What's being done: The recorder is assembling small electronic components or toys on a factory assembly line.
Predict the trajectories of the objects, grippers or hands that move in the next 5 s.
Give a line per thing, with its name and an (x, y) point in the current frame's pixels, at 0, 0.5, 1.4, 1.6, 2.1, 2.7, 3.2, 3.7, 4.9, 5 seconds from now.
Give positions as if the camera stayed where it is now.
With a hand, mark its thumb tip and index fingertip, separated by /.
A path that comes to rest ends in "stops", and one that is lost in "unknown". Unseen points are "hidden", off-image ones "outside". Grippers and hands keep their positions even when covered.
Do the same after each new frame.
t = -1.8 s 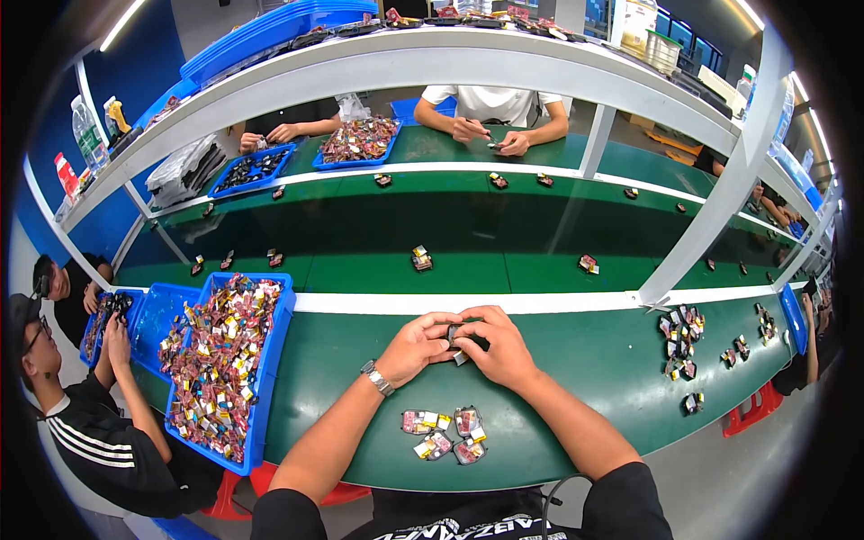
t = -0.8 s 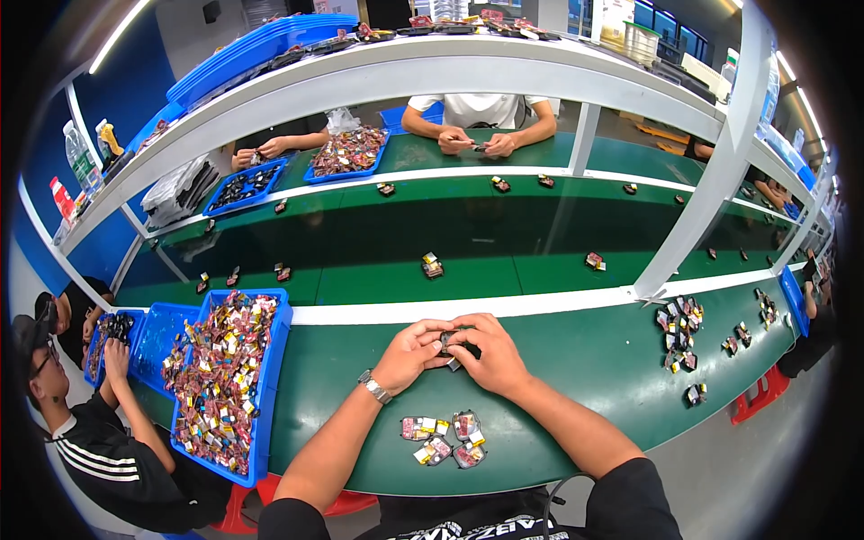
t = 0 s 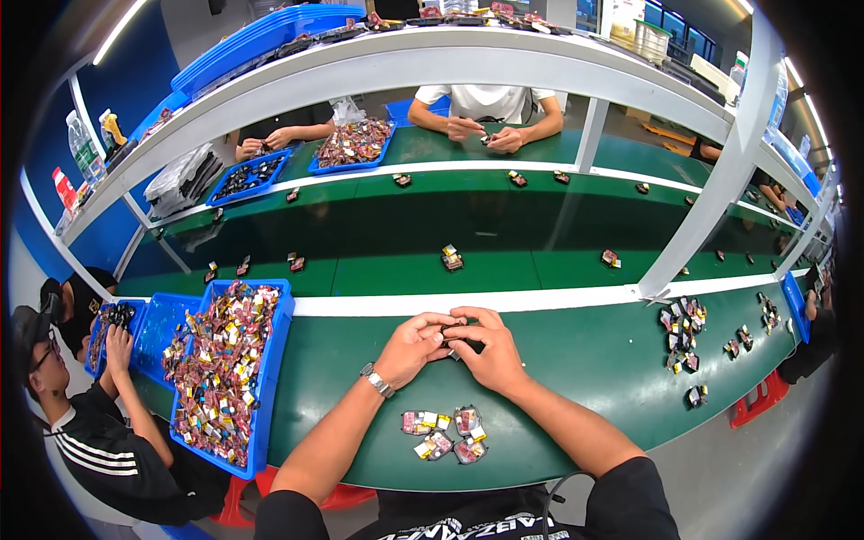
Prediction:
small black module with red circuit board: (451, 339) (455, 335) (451, 338) (448, 336) (449, 336) (441, 339) (445, 327) (447, 334) (590, 264) (590, 264)
small black module with red circuit board: (452, 259) (452, 259) (452, 259) (452, 259) (452, 259) (452, 259) (452, 259) (452, 259) (547, 259) (545, 256)
left hand: (443, 334)/(451, 322) (439, 335)/(447, 323) (448, 337)/(454, 325) (438, 337)/(445, 324) (443, 337)/(452, 323) (451, 329)/(460, 319) (442, 329)/(450, 316) (446, 330)/(451, 319) (457, 356)/(461, 346) (461, 360)/(466, 348)
right hand: (455, 344)/(449, 333) (456, 345)/(453, 335) (461, 347)/(454, 335) (455, 346)/(450, 335) (459, 346)/(454, 335) (462, 340)/(457, 329) (459, 339)/(455, 329) (458, 335)/(457, 325) (541, 262)/(555, 245) (544, 260)/(557, 244)

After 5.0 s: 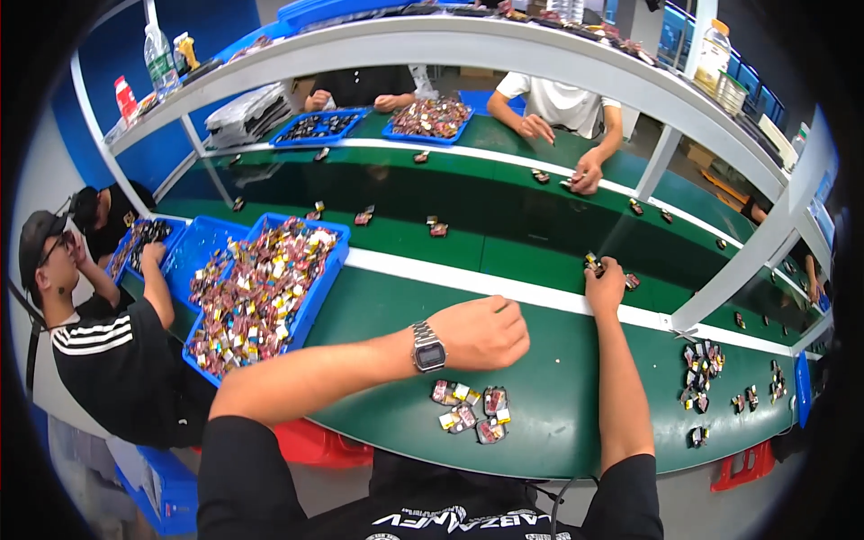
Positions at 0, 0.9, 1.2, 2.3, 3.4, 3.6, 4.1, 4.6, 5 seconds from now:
small black module with red circuit board: (594, 266) (494, 327) (493, 323) (510, 325) (517, 317) (520, 318) (514, 315) stops
left hand: (502, 342)/(509, 332) (488, 324)/(502, 318) (483, 324)/(495, 310) (487, 338)/(498, 317) (483, 327)/(491, 319) stops
right hand: (587, 273)/(601, 260) (506, 344)/(500, 310) (503, 334)/(502, 322) (497, 338)/(498, 334) (496, 341)/(492, 329) (499, 337)/(496, 326) (494, 338)/(491, 324) (497, 336)/(496, 324) (499, 332)/(499, 326)

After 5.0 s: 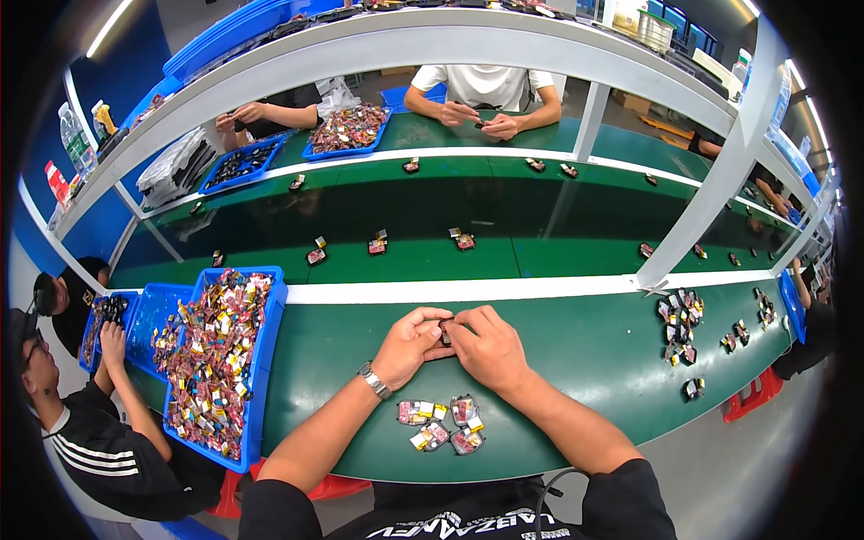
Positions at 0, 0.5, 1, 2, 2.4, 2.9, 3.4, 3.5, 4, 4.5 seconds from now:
small black module with red circuit board: (447, 331) (443, 323) (541, 241) (572, 246) stops
small black module with red circuit board: (464, 240) (464, 240) (464, 240) (441, 343) (442, 330) (447, 332) (452, 332) stops
right hand: (457, 335)/(454, 329) (444, 334)/(445, 318) (537, 248)/(544, 239) (460, 347)/(448, 317) (456, 337)/(451, 326) (456, 348)/(457, 338) (451, 343)/(451, 337) (452, 347)/(451, 340) (448, 340)/(446, 331) (447, 343)/(441, 330)

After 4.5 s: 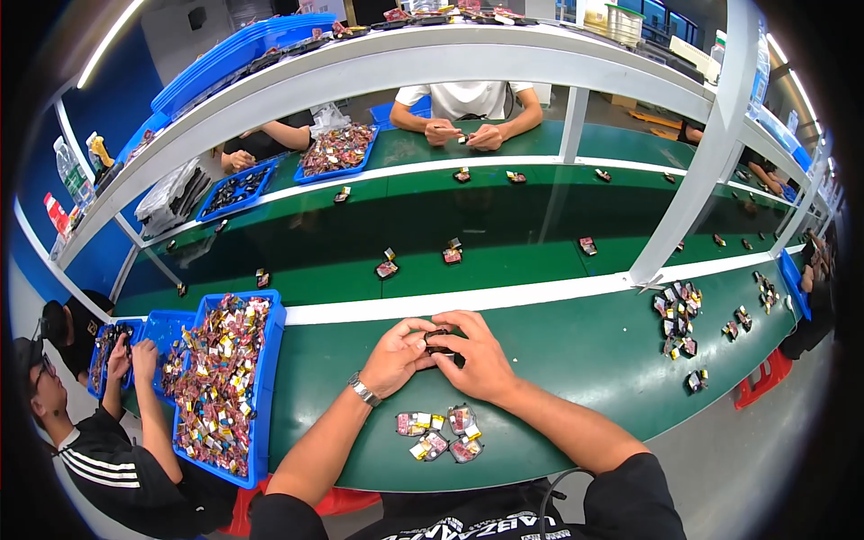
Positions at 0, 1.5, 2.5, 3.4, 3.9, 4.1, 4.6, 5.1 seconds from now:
small black module with red circuit board: (439, 343) (426, 341) (427, 331) (555, 260) stops
small black module with red circuit board: (452, 254) (452, 254) (452, 254) (514, 252) (416, 373) (412, 357) stops
right hand: (440, 354)/(434, 342) (447, 345)/(442, 338) (440, 342)/(439, 323) (507, 259)/(522, 237) (451, 363)/(438, 329) (448, 357)/(439, 340) (448, 357)/(449, 346) (449, 352)/(452, 342)

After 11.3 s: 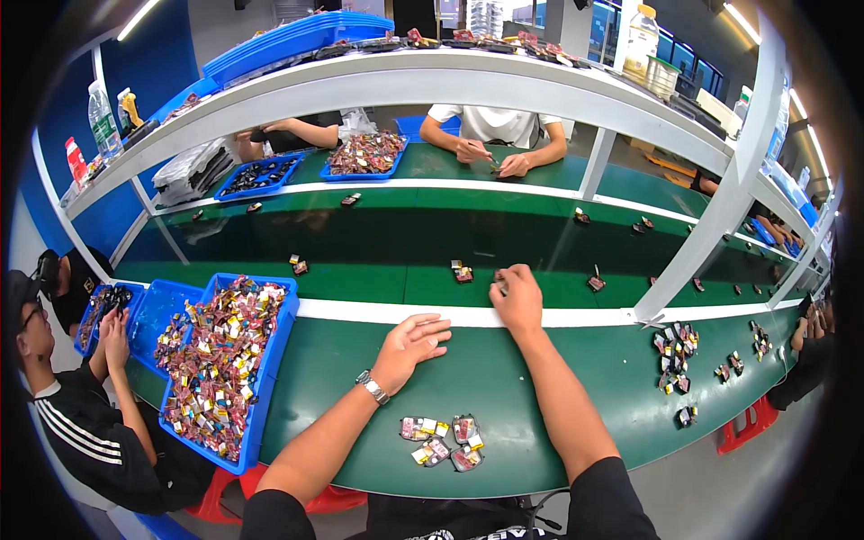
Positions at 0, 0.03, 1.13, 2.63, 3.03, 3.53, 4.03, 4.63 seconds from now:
small black module with red circuit board: (501, 286) (505, 283) (547, 270) stops
small black module with red circuit board: (463, 273) (463, 273) (443, 371) (441, 337) (442, 341) stops
small black module with red circuit board: hidden hidden (459, 359) (459, 384) stops
left hand: (436, 338)/(438, 317) (438, 339)/(442, 320) (437, 348)/(454, 349) (436, 343)/(441, 323) (436, 345)/(443, 326) stops
right hand: (494, 290)/(497, 278) (501, 283)/(504, 273) (465, 376)/(461, 333) (446, 345)/(445, 328) (453, 351)/(453, 343) (450, 352)/(450, 346) (447, 355)/(446, 349) (443, 355)/(440, 345)

